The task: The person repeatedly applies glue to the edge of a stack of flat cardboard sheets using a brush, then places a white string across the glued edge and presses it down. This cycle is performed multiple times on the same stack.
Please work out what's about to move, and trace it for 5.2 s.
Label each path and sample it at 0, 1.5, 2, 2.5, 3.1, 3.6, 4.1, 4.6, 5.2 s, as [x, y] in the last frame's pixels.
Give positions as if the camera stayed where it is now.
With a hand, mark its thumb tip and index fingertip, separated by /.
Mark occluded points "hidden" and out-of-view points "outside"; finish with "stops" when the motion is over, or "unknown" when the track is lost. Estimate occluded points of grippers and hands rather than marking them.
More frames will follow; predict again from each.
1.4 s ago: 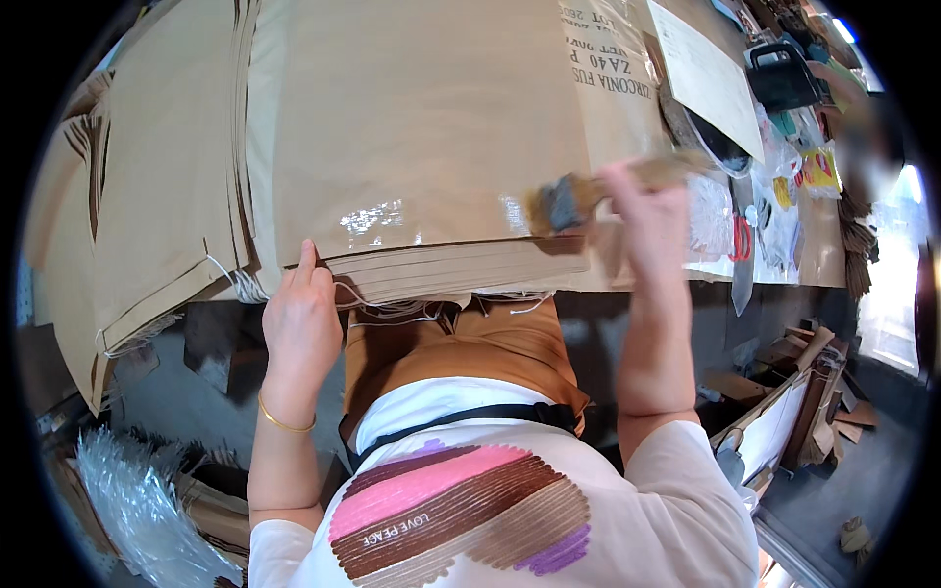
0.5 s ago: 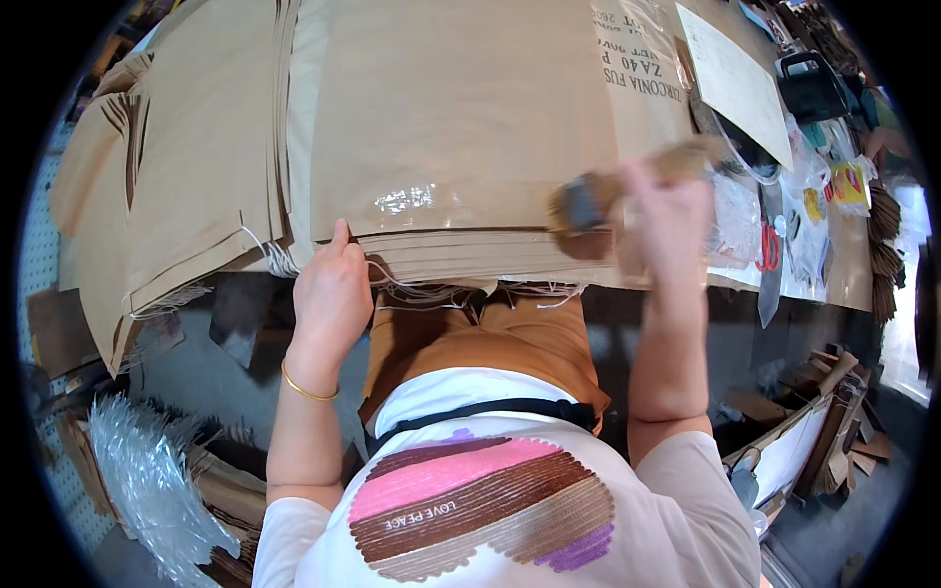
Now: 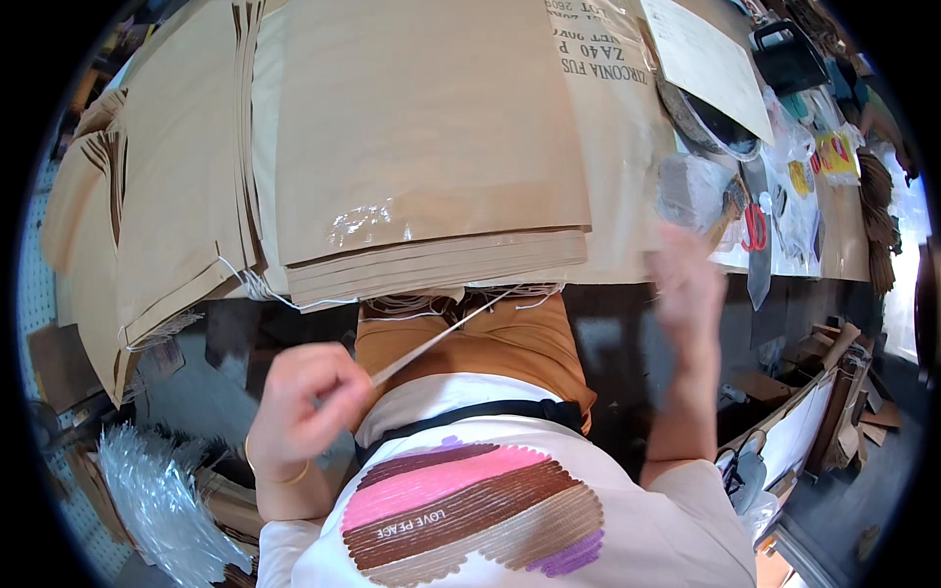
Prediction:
wooden-handled glue brush: [723, 218] [723, 218] [723, 218] [723, 218] [723, 218] [723, 218] [723, 218] [723, 218] [744, 248]
flat brown paper sheet: [426, 106] [414, 109] [419, 107] [425, 93] [407, 55] [390, 70] [167, 163] [185, 192] [185, 192]
white string: [441, 335] [428, 211] [255, 243] [258, 242] [321, 240] [598, 245] [290, 246] [233, 259] [233, 259]
left hand: [363, 388]/[353, 394] [335, 255]/[341, 227] [332, 212]/[319, 209] [362, 245]/[305, 198] [329, 237]/[295, 215] [315, 243]/[309, 249] [124, 306]/[132, 315] [278, 283]/[263, 269] [431, 318]/[429, 317]
right hand: [658, 258]/[653, 226] [555, 211]/[566, 202] [551, 179]/[558, 166] [561, 203]/[597, 168] [591, 216]/[606, 190] [628, 215]/[616, 182] [295, 203]/[290, 176] [494, 312]/[477, 299] [749, 244]/[757, 243]

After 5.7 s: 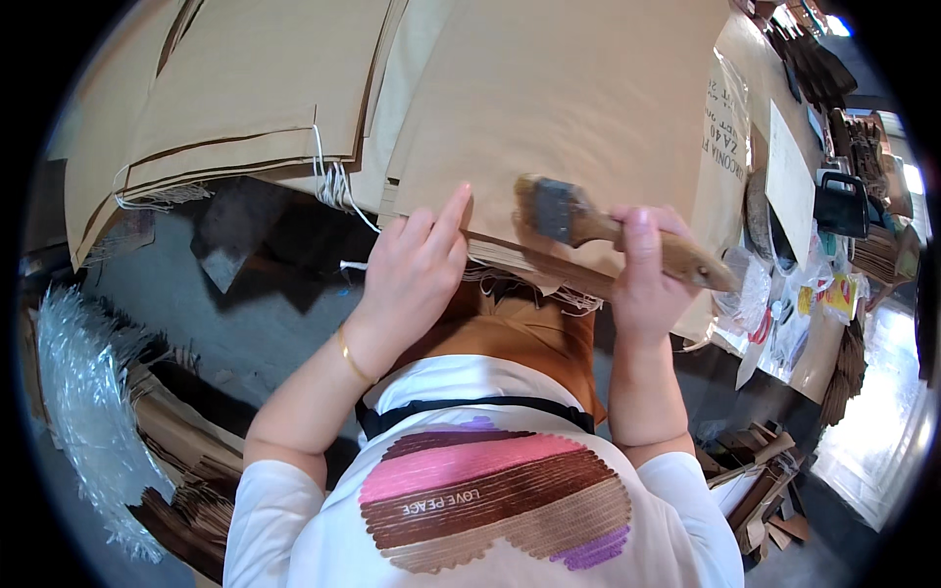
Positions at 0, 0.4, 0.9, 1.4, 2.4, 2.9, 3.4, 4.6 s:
wooden-handled glue brush: [610, 231] [600, 210] [675, 237] [603, 215] [772, 293] [759, 305] stops
white string: [353, 266] [476, 252] [475, 253] [474, 245] [498, 257] [589, 289] [576, 198] [375, 179]
left hand: [445, 254]/[441, 249] [440, 236]/[443, 226] [438, 230]/[444, 216] [437, 217]/[438, 212] [452, 242]/[447, 242] [348, 201]/[348, 206] [374, 142]/[370, 143] [478, 180]/[475, 127]
right hand: [625, 213]/[616, 225] [591, 196]/[592, 200] [669, 217]/[676, 232] [592, 194]/[602, 200] [764, 312]/[769, 296] [668, 328]/[664, 319] [668, 252]/[672, 253] [622, 231]/[646, 206]

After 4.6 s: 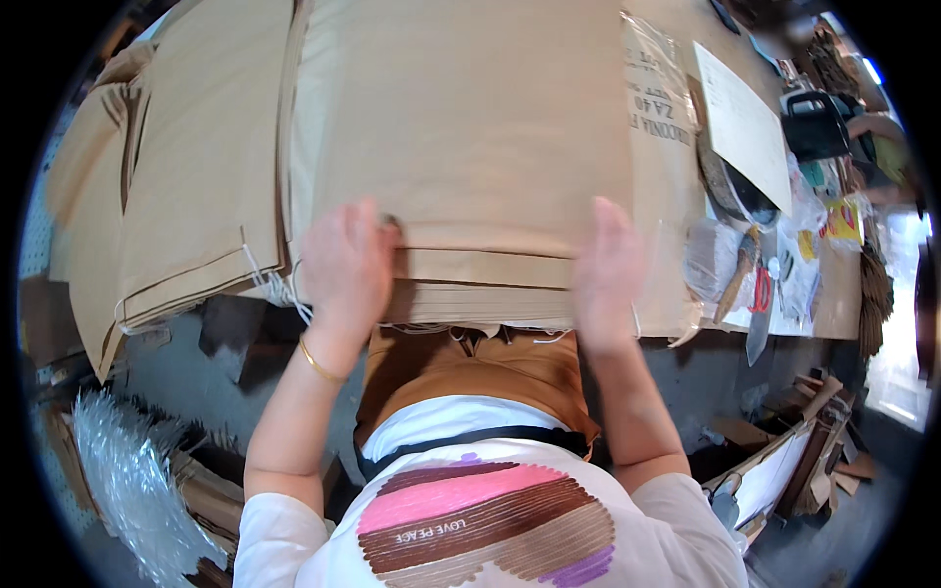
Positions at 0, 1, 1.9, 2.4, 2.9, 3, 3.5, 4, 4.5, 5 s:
wooden-handled glue brush: [738, 273] [738, 273] [738, 273] [738, 273] [788, 269] [788, 227] [779, 209] [698, 242] [404, 249] [570, 238]
flat brown paper sheet: [470, 118] [357, 90] [219, 144] stops
white string: [296, 284] [541, 271] [244, 266] stops
white string: hidden hidden hidden hidden hidden hidden hidden [429, 339] [393, 323] [389, 323]
left hand: [394, 249]/[373, 202] [232, 281]/[239, 291] [221, 256]/[182, 249] [186, 267]/[164, 261] [168, 281]/[165, 260] [162, 282]/[153, 264] [420, 352]/[419, 337] [403, 356]/[406, 352] [361, 316]/[355, 304] [356, 316]/[354, 304]
right hand: [555, 249]/[574, 214] [555, 246]/[556, 219] [416, 356]/[403, 334] [743, 305]/[748, 271] [781, 263]/[782, 260] [787, 224]/[785, 227] [781, 193]/[777, 213] [728, 236]/[727, 223] [399, 255]/[400, 240] [563, 228]/[572, 235]

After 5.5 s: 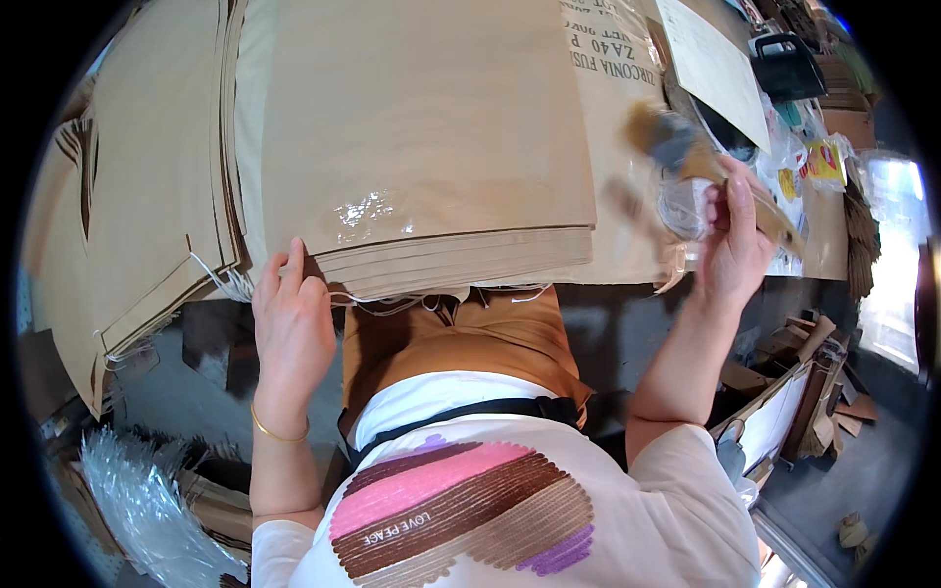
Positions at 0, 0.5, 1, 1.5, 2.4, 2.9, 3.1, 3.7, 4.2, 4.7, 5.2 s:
wooden-handled glue brush: [709, 169] [719, 220] [719, 220] [719, 220] [719, 220] [719, 220] [719, 220] [719, 220] [719, 220] [720, 223] [693, 270]
flat brown paper sheet: [423, 103] [423, 103] [423, 103] [423, 103] [415, 98] [423, 76] [422, 65] [277, 80] [138, 180] [148, 155] [148, 155]
white string: [353, 300] [412, 402] [443, 202] [455, 205] [229, 271] [569, 195] [578, 190] [432, 197] [220, 270] [206, 263] [206, 263]
left hand: [315, 292]/[312, 296] [342, 403]/[345, 412] [300, 224]/[298, 222] [302, 222]/[293, 218] [306, 209]/[293, 210] [343, 243]/[277, 193] [326, 228]/[278, 192] [166, 295]/[177, 302] [94, 318]/[90, 329] [377, 332]/[369, 334] [468, 278]/[465, 263]
right hand: [729, 176]/[718, 162] [486, 369]/[470, 358] [578, 198]/[579, 196] [578, 216]/[604, 211] [546, 175]/[550, 156] [539, 202]/[588, 161] [570, 191]/[596, 162] [478, 186]/[477, 150] [266, 288]/[253, 255] [727, 254]/[721, 216] [701, 254]/[707, 259]

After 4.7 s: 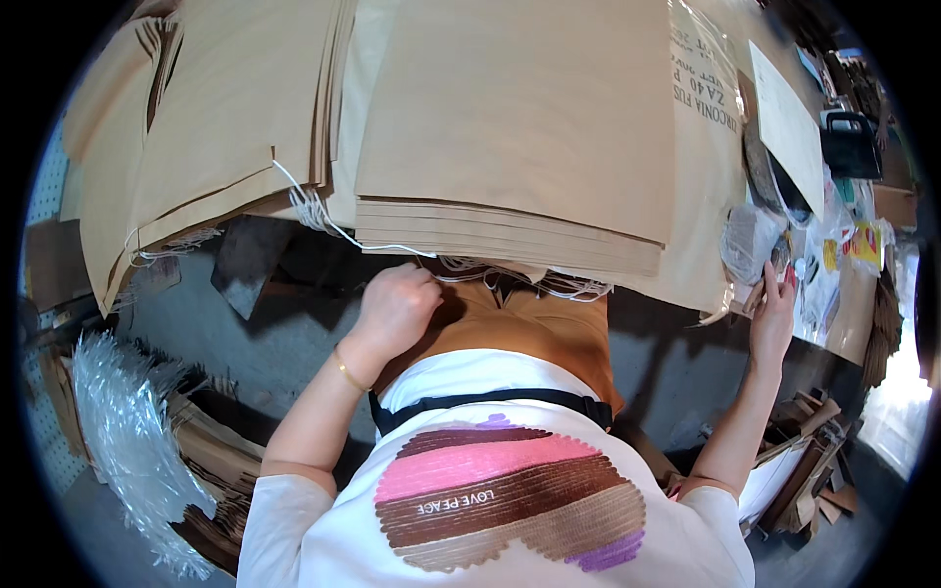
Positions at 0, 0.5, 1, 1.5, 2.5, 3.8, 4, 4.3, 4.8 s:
wooden-handled glue brush: [769, 272] [748, 301] [560, 196] [501, 165] [583, 191] [767, 259] stops
white string: hidden hidden [512, 287] [452, 253] [450, 250] [568, 213] [536, 187] [555, 190] [538, 188]
left hand: [437, 295]/[429, 295] [532, 268]/[530, 254] [485, 301]/[487, 294] [401, 235]/[404, 216] [394, 218]/[394, 206] [368, 187]/[372, 175] [399, 170]/[397, 169] [406, 165]/[399, 144] [423, 205]/[436, 175]
right hand: [768, 303]/[769, 267] [753, 291]/[757, 297] [568, 187]/[559, 183] [486, 157]/[497, 165] [570, 178]/[572, 180] [702, 255]/[698, 245] [644, 215]/[647, 213] [654, 228]/[670, 226] [630, 221]/[634, 221]

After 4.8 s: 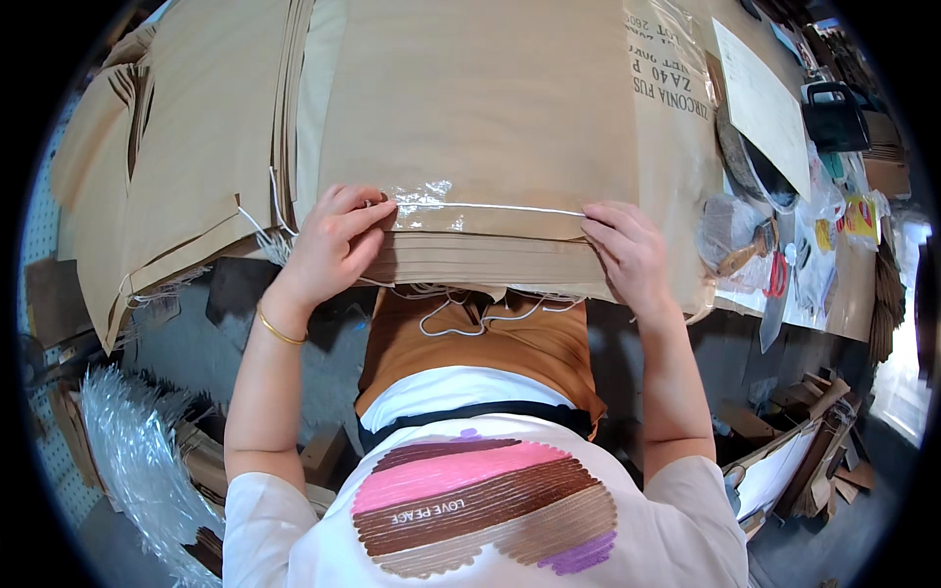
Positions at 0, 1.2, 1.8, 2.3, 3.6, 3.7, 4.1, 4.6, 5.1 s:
wooden-handled glue brush: [745, 253] [745, 253] [745, 253] [745, 253] [812, 182] [813, 184] [514, 214] [390, 212] [605, 200]
flat brown paper sheet: [482, 96] [482, 75] [225, 94] [194, 153] stops
white string: [485, 207] [613, 204] [359, 179] [247, 227] stops
white string: hidden hidden hidden hidden hidden hidden [428, 299] [396, 272] [391, 270]
left hand: [378, 237]/[386, 206] [368, 199]/[333, 158] [133, 260]/[145, 269] [201, 238]/[186, 227] [423, 302]/[429, 290] [421, 318]/[427, 312] [378, 320]/[380, 307] [369, 273]/[364, 262] [358, 267]/[357, 264]
right hand: [590, 228]/[594, 227] [619, 205]/[637, 186] [380, 172]/[373, 139] [464, 300]/[455, 286] [799, 168]/[807, 191] [816, 164]/[821, 189] [532, 229]/[540, 205] [400, 214]/[401, 202] [604, 193]/[616, 202]

